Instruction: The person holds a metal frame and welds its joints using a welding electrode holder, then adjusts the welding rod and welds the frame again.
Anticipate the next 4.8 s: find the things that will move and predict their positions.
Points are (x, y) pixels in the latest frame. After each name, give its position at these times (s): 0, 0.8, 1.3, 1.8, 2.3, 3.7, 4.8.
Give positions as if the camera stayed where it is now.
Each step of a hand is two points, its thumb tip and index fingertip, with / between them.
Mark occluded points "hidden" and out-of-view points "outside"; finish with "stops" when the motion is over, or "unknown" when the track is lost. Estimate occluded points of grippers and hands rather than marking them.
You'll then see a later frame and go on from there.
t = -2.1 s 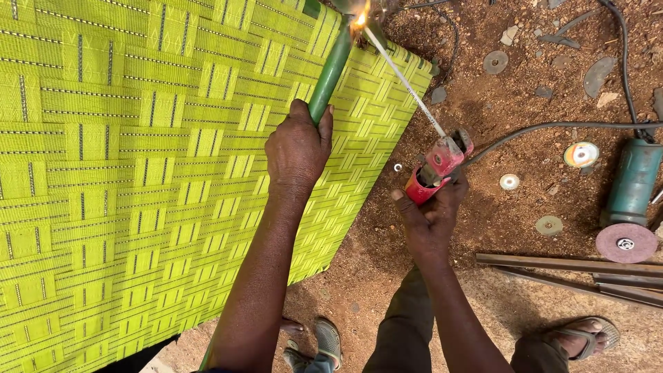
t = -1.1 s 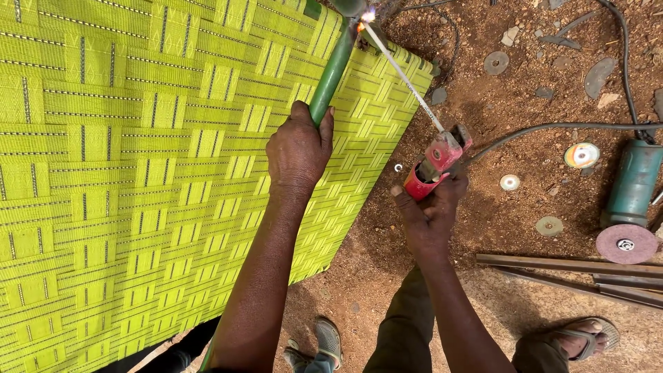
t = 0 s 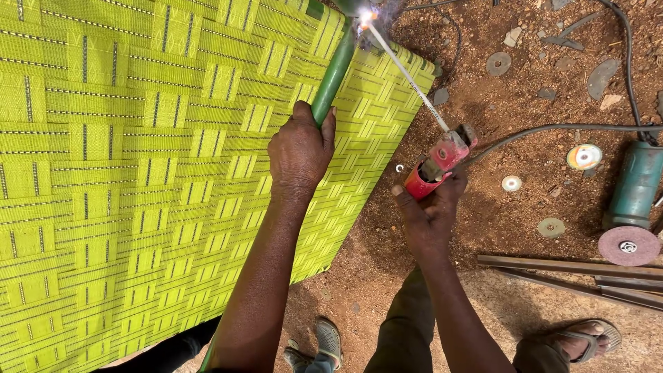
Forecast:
red electrode holder with welding rod: (438, 164) (453, 169) (439, 164) (452, 170) (436, 165) stops

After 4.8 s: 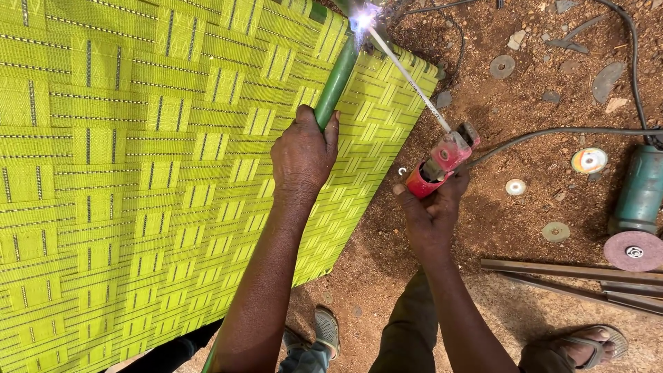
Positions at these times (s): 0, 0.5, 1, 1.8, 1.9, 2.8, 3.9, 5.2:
red electrode holder with welding rod: (440, 164) (452, 168) (437, 162) (437, 162) (439, 162) (487, 168) (484, 175) (480, 155)
left hand: (335, 116)/(311, 125) (335, 117)/(312, 126) (335, 116)/(312, 127) (336, 116)/(312, 125) (336, 117)/(313, 126) (382, 96)/(369, 107) (386, 107)/(368, 117) (380, 97)/(364, 112)
right hand: (398, 185)/(423, 166) (404, 188)/(445, 161) (398, 184)/(424, 163) (398, 185)/(424, 163) (398, 184)/(423, 164) (463, 182)/(504, 162) (464, 181)/(491, 172) (470, 167)/(492, 167)

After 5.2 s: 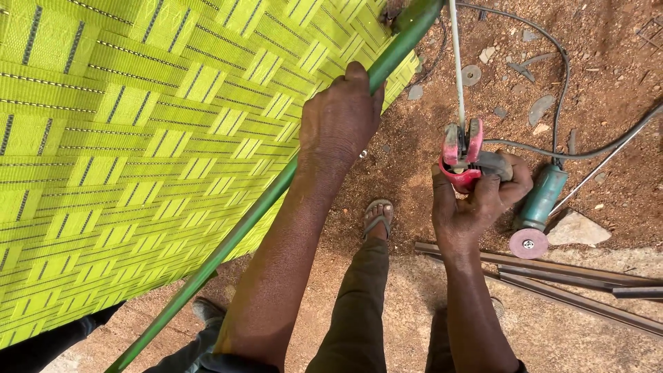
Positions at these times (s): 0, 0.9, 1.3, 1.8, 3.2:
red electrode holder with welding rod: (461, 157) (457, 159) (468, 170) (454, 160) (455, 157)
right hand: (443, 166)/(479, 169) (439, 165)/(477, 165) (439, 166)/(496, 167) (439, 165)/(487, 169) (447, 169)/(482, 156)

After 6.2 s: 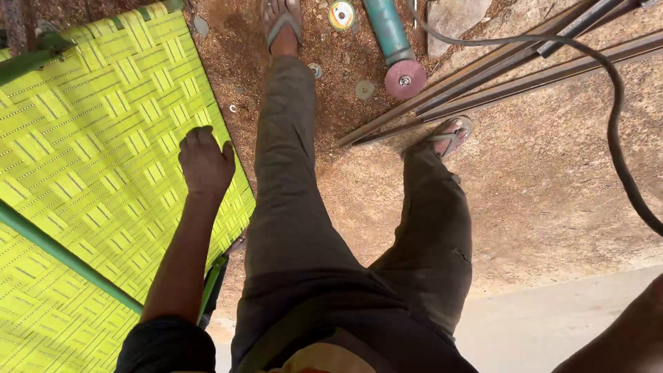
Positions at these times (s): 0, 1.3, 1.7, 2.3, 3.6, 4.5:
red electrode holder with welding rod: hidden (541, 101) (585, 116) (540, 139) (307, 105) (180, 120)
thin rusty metal rod with crosspieces: hidden hidden (342, 32) (312, 131) hidden hidden
right hand: (637, 225)/(657, 213) (495, 108)/(528, 94) (590, 92)/(608, 76) (503, 85)/(520, 59) (296, 112)/(303, 86) (189, 163)/(200, 119)

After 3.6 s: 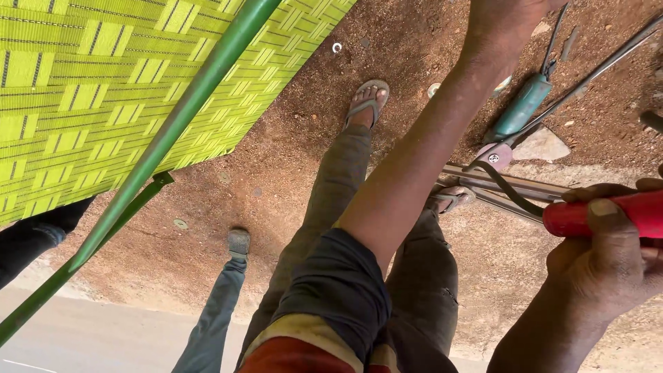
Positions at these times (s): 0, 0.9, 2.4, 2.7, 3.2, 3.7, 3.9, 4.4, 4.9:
red electrode holder with welding rod: (622, 216) (587, 137) (600, 134) (590, 82) (531, 32) (528, 95) (523, 134) (555, 122) outside
left hand: outside outside outside outside outside outside (528, 11)/outside (227, 72)/(177, 37) (195, 32)/(170, 35)
right hand: (590, 205)/(632, 199) (493, 163)/(555, 140) (508, 158)/(581, 126) (498, 123)/(585, 83) (476, 75)/(547, 53) (467, 111)/(538, 88) (446, 147)/(493, 122) (490, 140)/(528, 120) (572, 237)/(652, 172)

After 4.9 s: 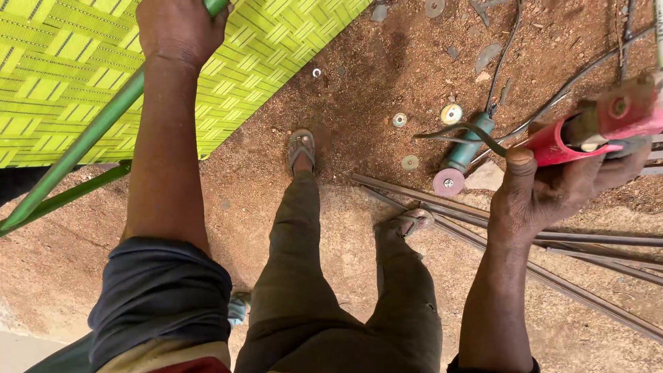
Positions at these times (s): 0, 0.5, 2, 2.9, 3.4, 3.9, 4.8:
red electrode holder with welding rod: (585, 133) (441, 41) (448, 23) (429, 23) (430, 24) (436, 27) (443, 16)
left hand: (222, 4)/(198, 2) (233, 21)/(207, 23) (236, 45)/(219, 44) (236, 42)/(217, 45) (237, 45)/(217, 43) (239, 47)/(222, 49) (241, 29)/(222, 32)
right hand: (521, 150)/(565, 116) (394, 61)/(438, 48) (397, 43)/(427, 35) (387, 41)/(427, 28) (385, 40)/(426, 25) (394, 38)/(435, 26) (399, 34)/(451, 20)

